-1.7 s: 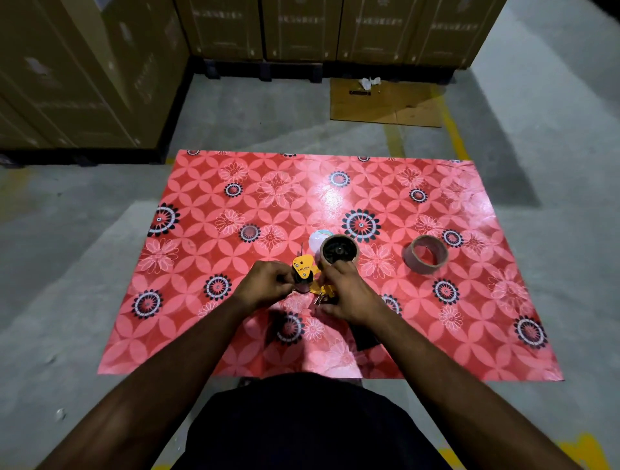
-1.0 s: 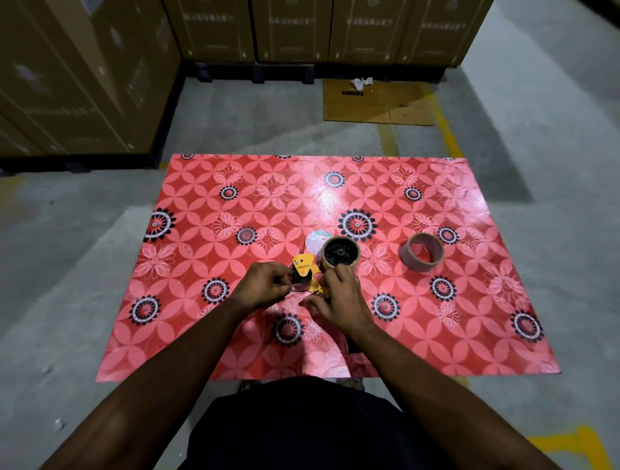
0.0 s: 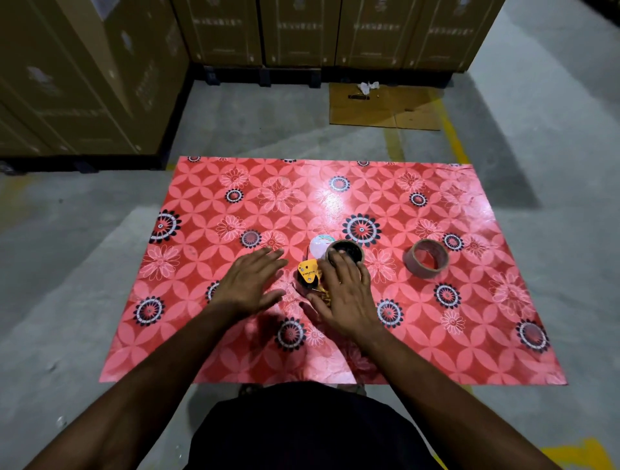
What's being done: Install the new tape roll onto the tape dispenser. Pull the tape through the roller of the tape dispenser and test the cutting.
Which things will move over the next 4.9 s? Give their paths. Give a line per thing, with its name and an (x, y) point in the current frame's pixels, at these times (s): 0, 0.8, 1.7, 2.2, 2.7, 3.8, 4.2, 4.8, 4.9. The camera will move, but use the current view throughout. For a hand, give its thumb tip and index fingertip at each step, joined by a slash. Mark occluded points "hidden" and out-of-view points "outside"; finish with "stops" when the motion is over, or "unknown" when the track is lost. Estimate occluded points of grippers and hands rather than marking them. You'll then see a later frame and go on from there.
yellow and black tape dispenser with tape roll: (320, 277) (337, 286) (332, 284) (328, 274) (333, 268) (262, 240) (242, 241) (269, 244) (282, 249)
left hand: (285, 291)/(283, 257) (293, 277)/(295, 275) (282, 261)/(287, 266) (270, 260)/(274, 278) (300, 286)/(307, 295) (243, 272)/(246, 275) (219, 268)/(223, 266) (222, 266)/(224, 269) (207, 270)/(209, 274)
right hand: (312, 292)/(322, 261) (337, 309)/(339, 321) (359, 273)/(317, 314) (336, 275)/(339, 306) (344, 267)/(363, 293) (278, 240)/(299, 255) (260, 244)/(280, 258) (288, 248)/(308, 259) (298, 252)/(317, 263)

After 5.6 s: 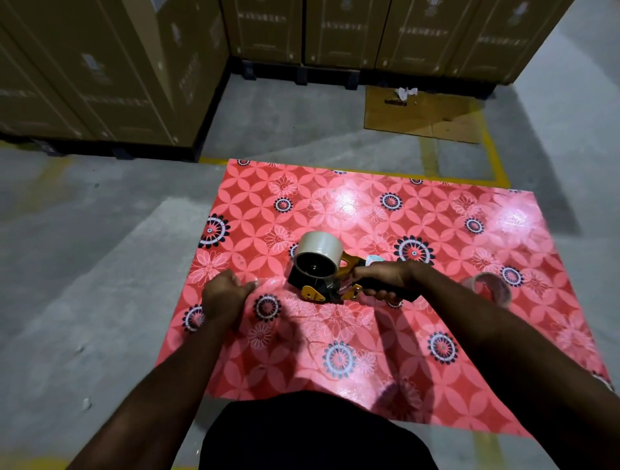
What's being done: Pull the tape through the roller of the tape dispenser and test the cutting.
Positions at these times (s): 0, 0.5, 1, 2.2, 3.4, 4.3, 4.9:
yellow and black tape dispenser with tape roll: (333, 278) (332, 279) (333, 278) (352, 285) (378, 290) (387, 285) (409, 322)
left hand: (255, 284)/(238, 290) (281, 306)/(269, 274) (284, 316)/(271, 284) (326, 326)/(305, 293) (348, 342)/(336, 297) (347, 343)/(335, 299) (343, 340)/(336, 295)
right hand: (349, 280)/(372, 292) (349, 279)/(371, 291) (349, 280)/(374, 290) (369, 288)/(396, 294) (396, 288)/(426, 298) (396, 285)/(432, 293) (419, 313)/(459, 313)

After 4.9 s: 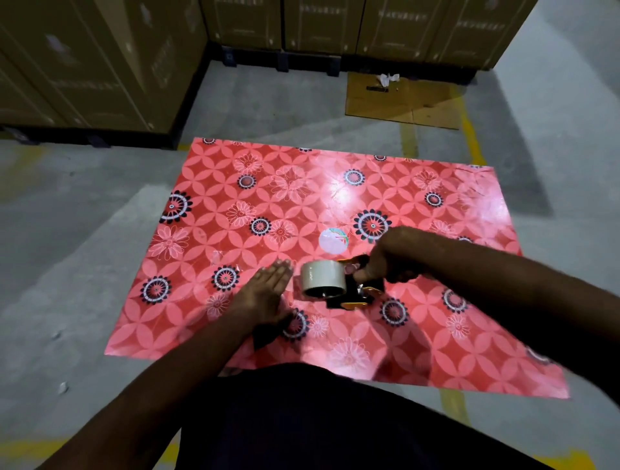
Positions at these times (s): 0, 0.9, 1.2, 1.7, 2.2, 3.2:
yellow and black tape dispenser with tape roll: (347, 283) (362, 248) (324, 238) (308, 237) (322, 259) (325, 263)
left hand: (293, 307)/(288, 264) (309, 307)/(309, 265) (278, 290)/(267, 259) (249, 288)/(244, 251) (268, 286)/(262, 250) (277, 306)/(269, 274)
right hand: (357, 275)/(391, 271) (366, 258)/(395, 270) (329, 266)/(355, 268) (298, 263)/(319, 280) (336, 258)/(315, 287) (344, 261)/(327, 291)

